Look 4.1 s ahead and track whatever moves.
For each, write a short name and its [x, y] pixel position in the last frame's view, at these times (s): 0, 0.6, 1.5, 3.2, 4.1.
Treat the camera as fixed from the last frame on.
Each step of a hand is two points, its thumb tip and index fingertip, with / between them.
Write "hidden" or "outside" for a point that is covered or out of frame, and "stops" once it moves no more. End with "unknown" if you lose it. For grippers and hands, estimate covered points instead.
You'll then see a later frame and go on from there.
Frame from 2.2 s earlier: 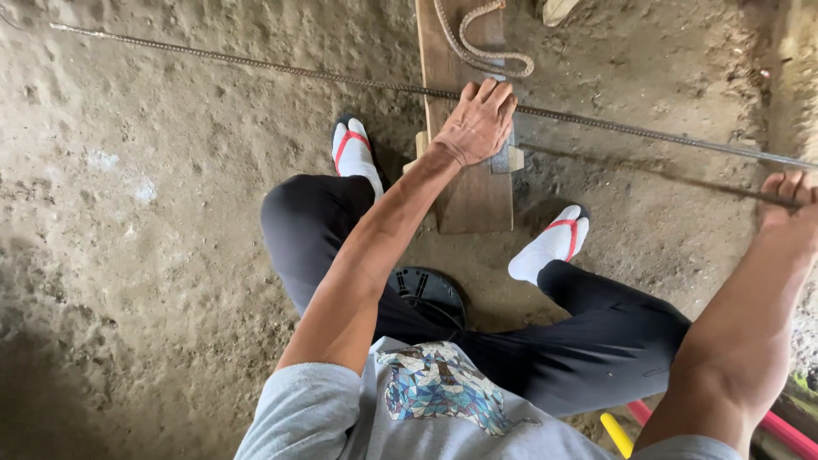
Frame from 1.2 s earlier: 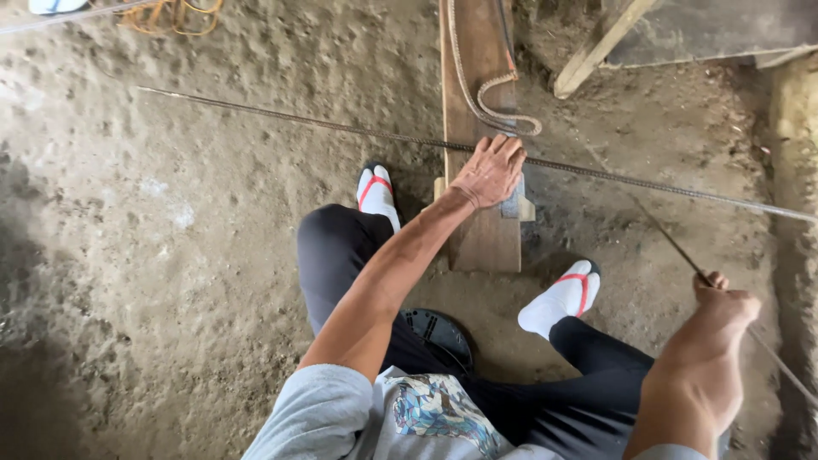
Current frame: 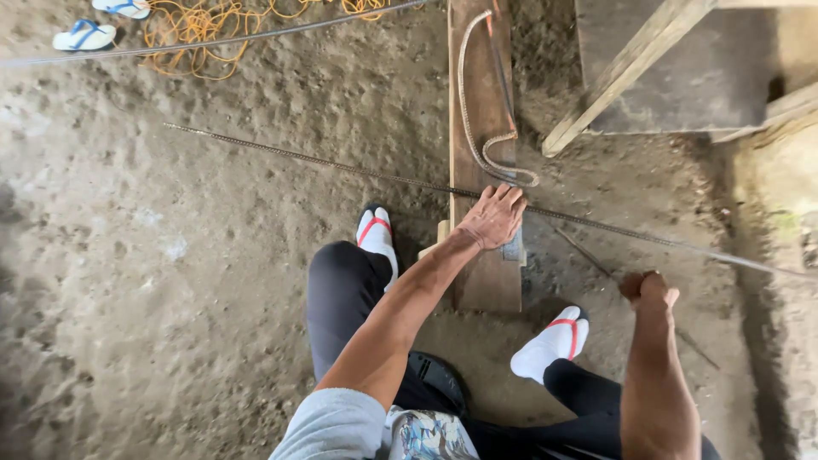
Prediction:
left hand: [523, 216]/[522, 202] [523, 215]/[525, 207] [526, 221]/[531, 206] [438, 200]/[406, 206] [442, 198]/[408, 202]
right hand: [648, 278]/[649, 274] [622, 247]/[627, 249] [531, 219]/[543, 221] unknown

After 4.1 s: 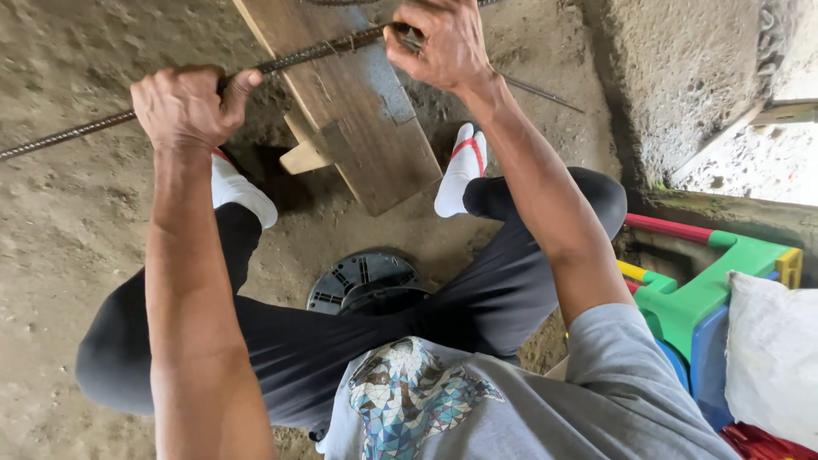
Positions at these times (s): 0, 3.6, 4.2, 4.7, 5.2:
hacksaw with bent rebar frame: hidden hidden [425, 34] [401, 83] [403, 90]

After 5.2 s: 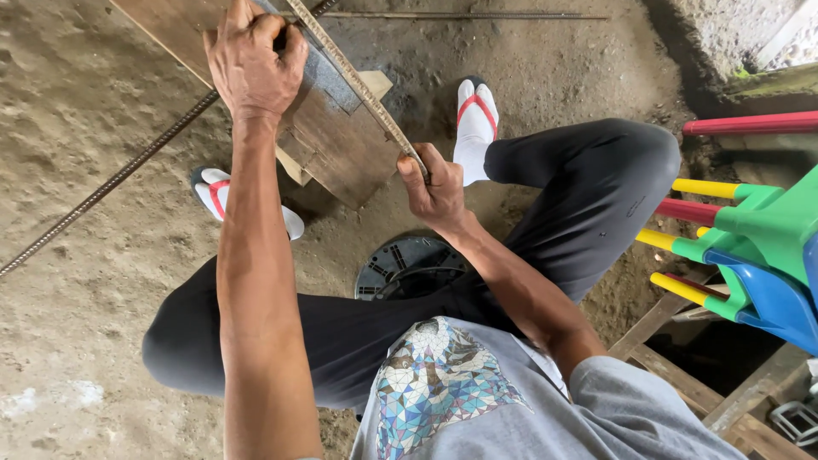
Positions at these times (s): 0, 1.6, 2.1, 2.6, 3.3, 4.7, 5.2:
long ribbed steel rebar: [300, 26] hidden hidden [303, 28] [292, 35] [293, 46] [302, 35]
hacksaw with bent rebar frame: [343, 70] [349, 80] [353, 53] [347, 53] [329, 50] [316, 80] [312, 70]
right hand: [405, 164]/[402, 167] [405, 162]/[405, 166] [401, 134]/[406, 140] [396, 137]/[400, 145] [387, 139]/[395, 152] [374, 163]/[381, 175] [374, 155]/[386, 175]

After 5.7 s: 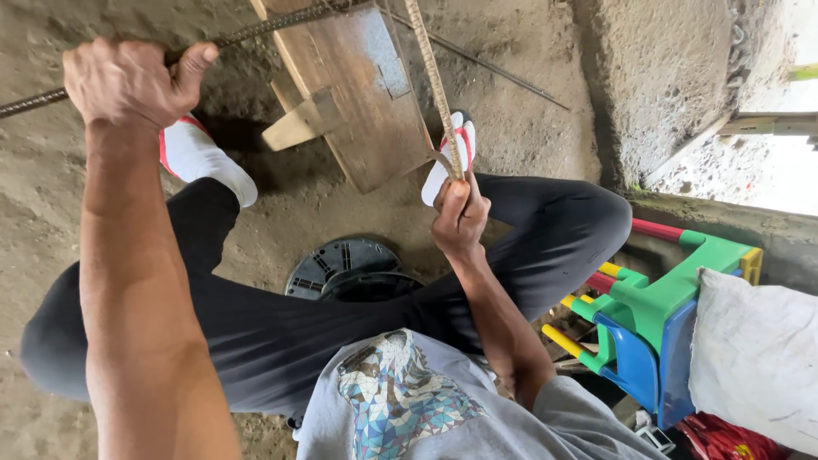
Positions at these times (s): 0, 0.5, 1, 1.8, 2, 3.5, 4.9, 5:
long ribbed steel rebar: [345, 5] outside outside outside [374, 4] outside outside outside
hacksaw with bent rebar frame: [424, 64] [418, 32] outside [425, 62] [415, 9] outside [420, 39] [416, 28]
left hand: [210, 43]/[145, 86] [209, 43]/[147, 85] [214, 44]/[165, 70] [212, 42]/[156, 85] [217, 49]/[163, 83] [214, 45]/[171, 68] stops
right hand: [457, 182]/[440, 189] [444, 155]/[427, 163] [427, 68]/[424, 53] [471, 195]/[461, 208] [431, 84]/[423, 88] [439, 135]/[429, 162] [454, 178]/[442, 210] [456, 172]/[443, 201]

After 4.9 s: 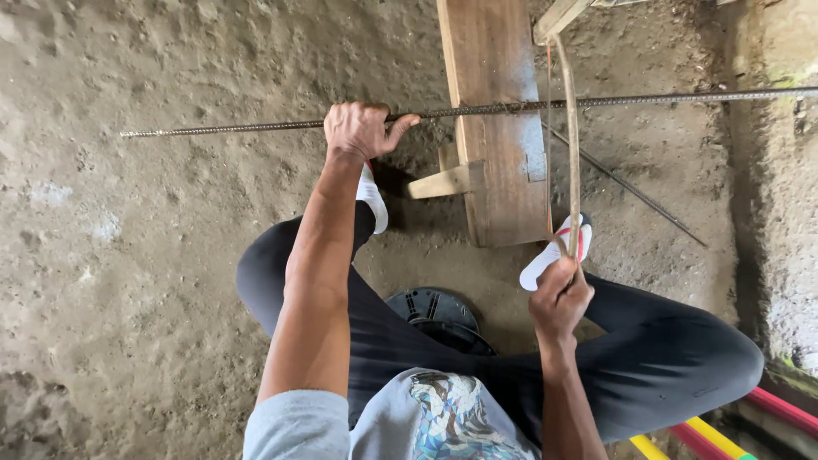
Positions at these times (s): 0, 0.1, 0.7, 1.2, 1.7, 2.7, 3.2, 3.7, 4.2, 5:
hacksaw with bent rebar frame: [566, 141] [565, 132] [569, 134] [568, 140] [563, 122] [571, 92] [572, 81] [571, 86] [576, 91] [569, 104]
right hand: [564, 254]/[543, 279] [568, 248]/[548, 271] [570, 248]/[549, 270] [568, 259]/[546, 284] [565, 238]/[555, 247] [567, 181]/[547, 198] [566, 160]/[550, 152] [568, 155]/[546, 151] [571, 175]/[551, 193] [561, 208]/[546, 223]

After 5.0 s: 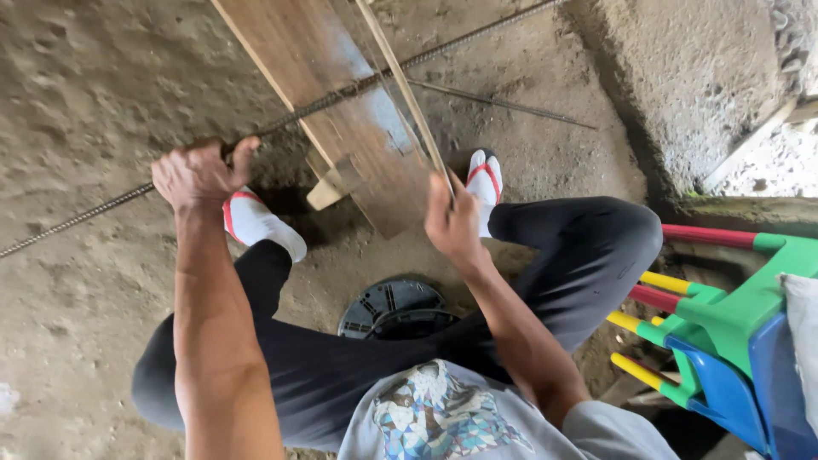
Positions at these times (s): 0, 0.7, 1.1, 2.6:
hacksaw with bent rebar frame: [394, 74] [406, 111] [397, 74] [393, 42]
right hand: [435, 180]/[431, 197] [468, 235]/[463, 255] [444, 177]/[436, 189] [412, 103]/[404, 128]

